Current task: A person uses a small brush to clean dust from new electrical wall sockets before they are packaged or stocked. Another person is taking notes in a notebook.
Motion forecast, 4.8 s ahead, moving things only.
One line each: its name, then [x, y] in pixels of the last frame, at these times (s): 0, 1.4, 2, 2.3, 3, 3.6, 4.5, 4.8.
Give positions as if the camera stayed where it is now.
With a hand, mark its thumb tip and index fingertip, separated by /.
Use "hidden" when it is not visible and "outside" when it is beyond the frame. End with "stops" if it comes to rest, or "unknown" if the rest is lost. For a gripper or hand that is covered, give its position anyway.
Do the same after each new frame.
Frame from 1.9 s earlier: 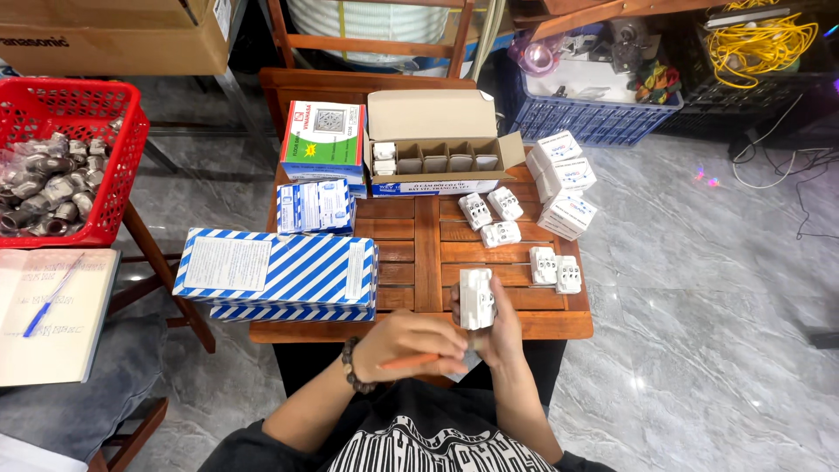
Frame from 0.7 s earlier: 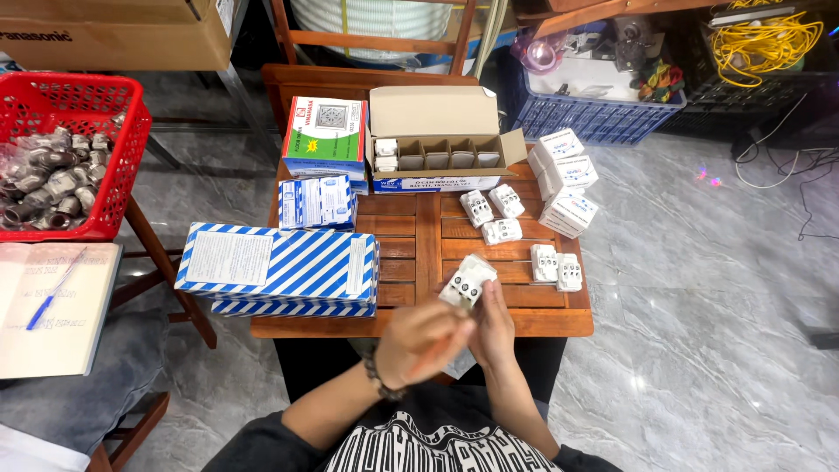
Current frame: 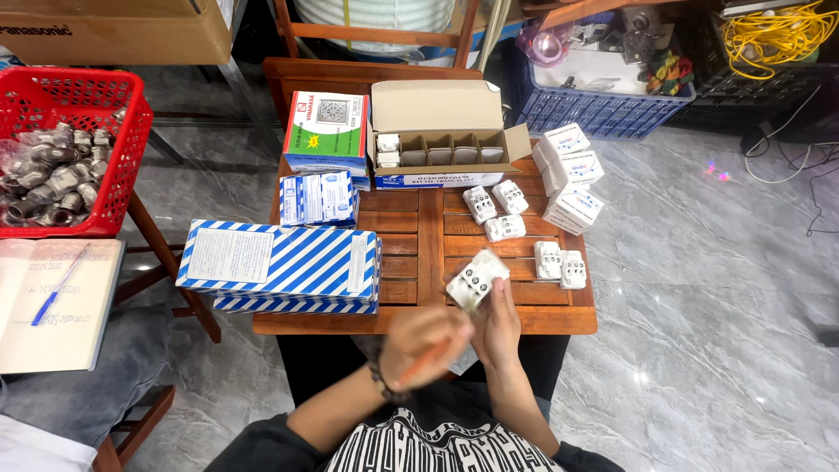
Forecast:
small brush with orange handle: [433, 351] [426, 333] [421, 315] [424, 318] [391, 314] [388, 325] [343, 366] [329, 367]
white wall socket: [477, 279] [472, 283] [469, 287] [472, 288] [465, 304] [473, 292] [416, 104] [416, 132]
left hand: [462, 325]/[458, 331] [466, 300]/[456, 322] [454, 280]/[440, 314] [460, 293]/[451, 317] [434, 280]/[411, 320] [425, 298]/[411, 328] [366, 345]/[370, 375] [350, 346]/[361, 369]
right hand: [498, 283]/[486, 256] [502, 290]/[481, 255] [489, 292]/[477, 260] [498, 293]/[470, 261] [501, 291]/[458, 267] [496, 283]/[466, 263] [407, 118]/[420, 96] [414, 143]/[422, 121]

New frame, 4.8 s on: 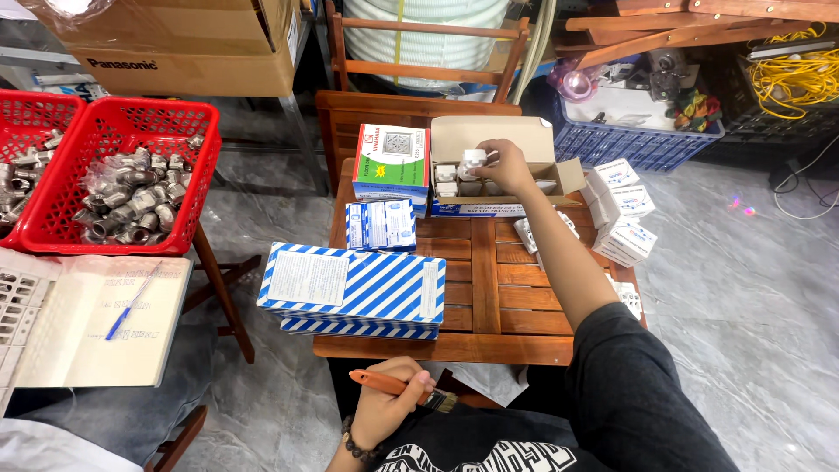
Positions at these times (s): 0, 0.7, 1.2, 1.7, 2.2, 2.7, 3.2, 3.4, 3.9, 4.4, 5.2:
small brush with orange handle: [402, 389] [395, 375] [426, 374] [449, 387] [458, 384] [472, 361] [474, 331] [508, 343] [477, 324] [463, 315] [530, 385]
white wall socket: [526, 233] [526, 233] [526, 233] [522, 233] [507, 241] [528, 302] [537, 312] [535, 311] [548, 323] [550, 324] [544, 313]
left hand: [425, 369]/[432, 393] [414, 356]/[420, 384] [446, 356]/[446, 387] [473, 372]/[471, 400] [486, 372]/[477, 399] [481, 348]/[501, 355] [506, 322]/[510, 315] [540, 323]/[537, 330] [515, 310]/[509, 319] [495, 305]/[493, 308] [566, 367]/[554, 365]
right hand: [469, 172]/[477, 151] [474, 179]/[472, 165] [567, 178]/[564, 177] [509, 241]/[536, 226] [498, 246]/[517, 229] [549, 294]/[522, 286] [580, 298]/[538, 272] [573, 312]/[544, 284] [616, 348]/[551, 289] [616, 344]/[556, 292] [609, 329]/[554, 283]

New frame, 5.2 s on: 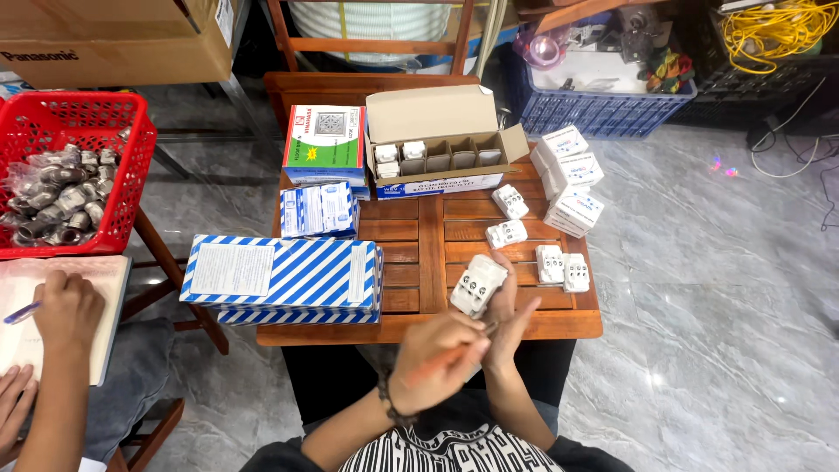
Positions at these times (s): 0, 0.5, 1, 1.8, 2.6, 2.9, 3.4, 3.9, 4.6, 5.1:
small brush with orange handle: [448, 357] [461, 369] [468, 391] [406, 282] [431, 352] [420, 325] [430, 350] [460, 371] [410, 293] [395, 280]
white wall socket: [478, 285] [487, 285] [493, 284] [486, 301] [492, 304] [488, 303] [497, 294] [487, 300] [475, 305] [471, 300]
left hand: [483, 337]/[474, 335] [492, 348]/[484, 352] [481, 364]/[487, 359] [444, 286]/[448, 281] [473, 363]/[472, 366] [443, 295]/[453, 295] [470, 355]/[470, 348] [484, 361]/[482, 371] [440, 282]/[436, 284] [426, 266]/[426, 281]
right hand: [537, 296]/[491, 253] [551, 298]/[505, 253] [552, 284]/[498, 256] [504, 278]/[466, 282] [505, 277]/[479, 287] [501, 278]/[473, 283] [523, 271]/[476, 262] [509, 267]/[460, 269] [494, 263]/[463, 286] [493, 273]/[460, 277]

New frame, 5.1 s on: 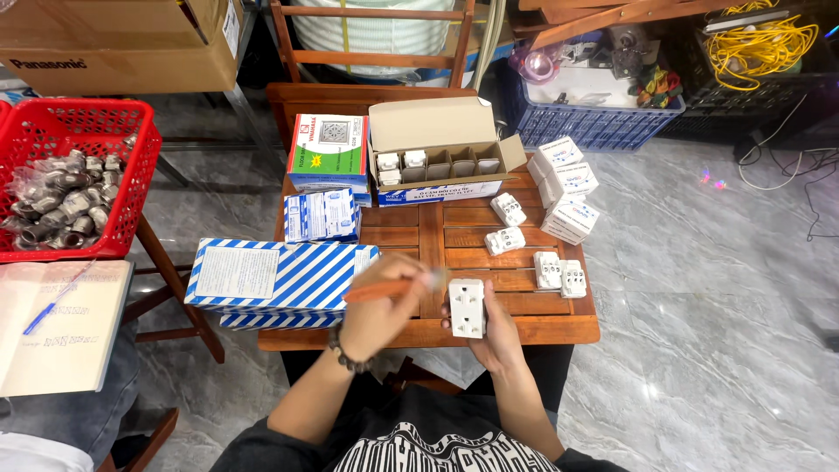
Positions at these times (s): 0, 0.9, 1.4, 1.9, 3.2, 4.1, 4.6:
small brush with orange handle: [393, 287] [395, 294] [393, 302] [425, 334] [415, 322] [416, 346] [439, 334]
white wall socket: [467, 308] [470, 322] [481, 317] [480, 315] [487, 320] [486, 311] [525, 168]
left hand: [423, 274]/[423, 288] [424, 278]/[420, 295] [425, 294]/[425, 304] [458, 316]/[448, 326] [451, 299]/[450, 320] [447, 319]/[444, 329] [460, 330]/[451, 338]
right hand: [488, 282]/[456, 286] [505, 307]/[479, 288] [506, 286]/[478, 300] [502, 285]/[465, 299] [502, 303]/[465, 290] [508, 291]/[458, 279] [518, 185]/[518, 162]

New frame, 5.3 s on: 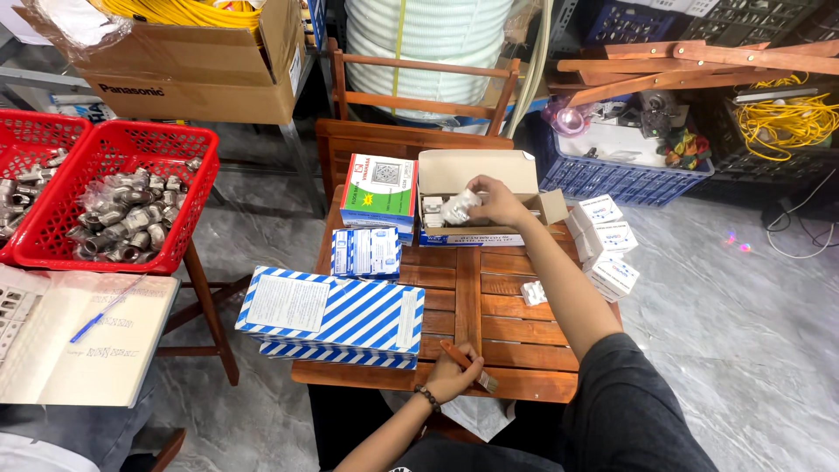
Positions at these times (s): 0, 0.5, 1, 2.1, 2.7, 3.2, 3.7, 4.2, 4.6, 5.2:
small brush with orange handle: [467, 364] [469, 368] [470, 367] [462, 370] [464, 370] [464, 366] [455, 372] [453, 378] [424, 355] [478, 403]
white wall socket: [460, 207] [460, 216] [458, 220] [466, 223] stops
white wall socket: hidden hidden hidden [535, 257] [542, 342] [541, 366] [514, 329] [493, 352] [503, 341] [495, 333]
left hand: [482, 358]/[473, 368] [483, 361]/[474, 371] [485, 361]/[475, 371] [479, 365]/[470, 372] [481, 365]/[472, 372] [480, 360]/[472, 372] [481, 372]/[489, 356] [485, 371]/[491, 354] [455, 338]/[465, 330] [513, 374]/[518, 371]
right hand: [467, 210]/[468, 191] [465, 225]/[458, 208] [466, 224]/[462, 212] [533, 265]/[552, 257] [534, 333]/[539, 333] [562, 353]/[534, 343] [547, 317]/[504, 304] [518, 332]/[481, 335] [540, 321]/[488, 314] [532, 334]/[491, 330]

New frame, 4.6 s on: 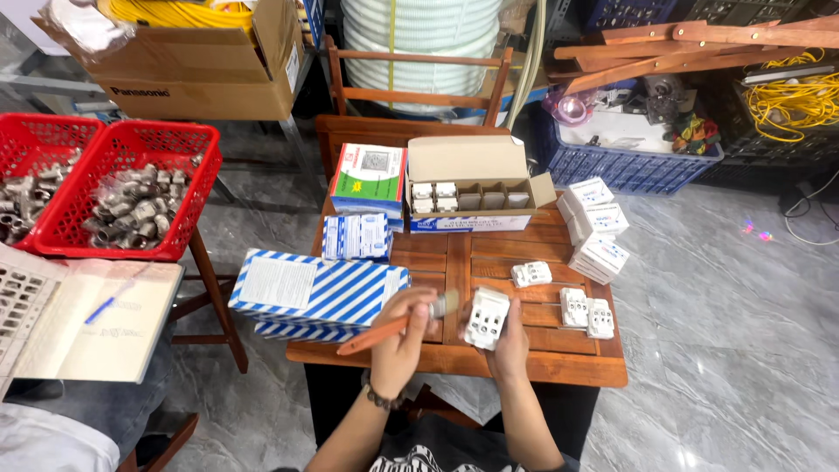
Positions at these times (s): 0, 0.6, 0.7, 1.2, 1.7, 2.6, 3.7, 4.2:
small brush with orange handle: [399, 324] [447, 367] [430, 343] [421, 337] [436, 337] [449, 369] [410, 331] [448, 378]
left hand: [427, 307]/[440, 302] [479, 339]/[488, 339] [468, 325]/[479, 325] [451, 305]/[461, 310] [471, 318]/[482, 326] [490, 335]/[496, 341] [442, 313]/[457, 321] [483, 346]/[487, 358]
right hand: [519, 297]/[470, 292] [512, 310]/[475, 308] [519, 312]/[476, 296] [513, 310]/[495, 309] [510, 305]/[481, 304] [509, 316]/[473, 296] [516, 318]/[488, 297] [517, 310]/[500, 307]

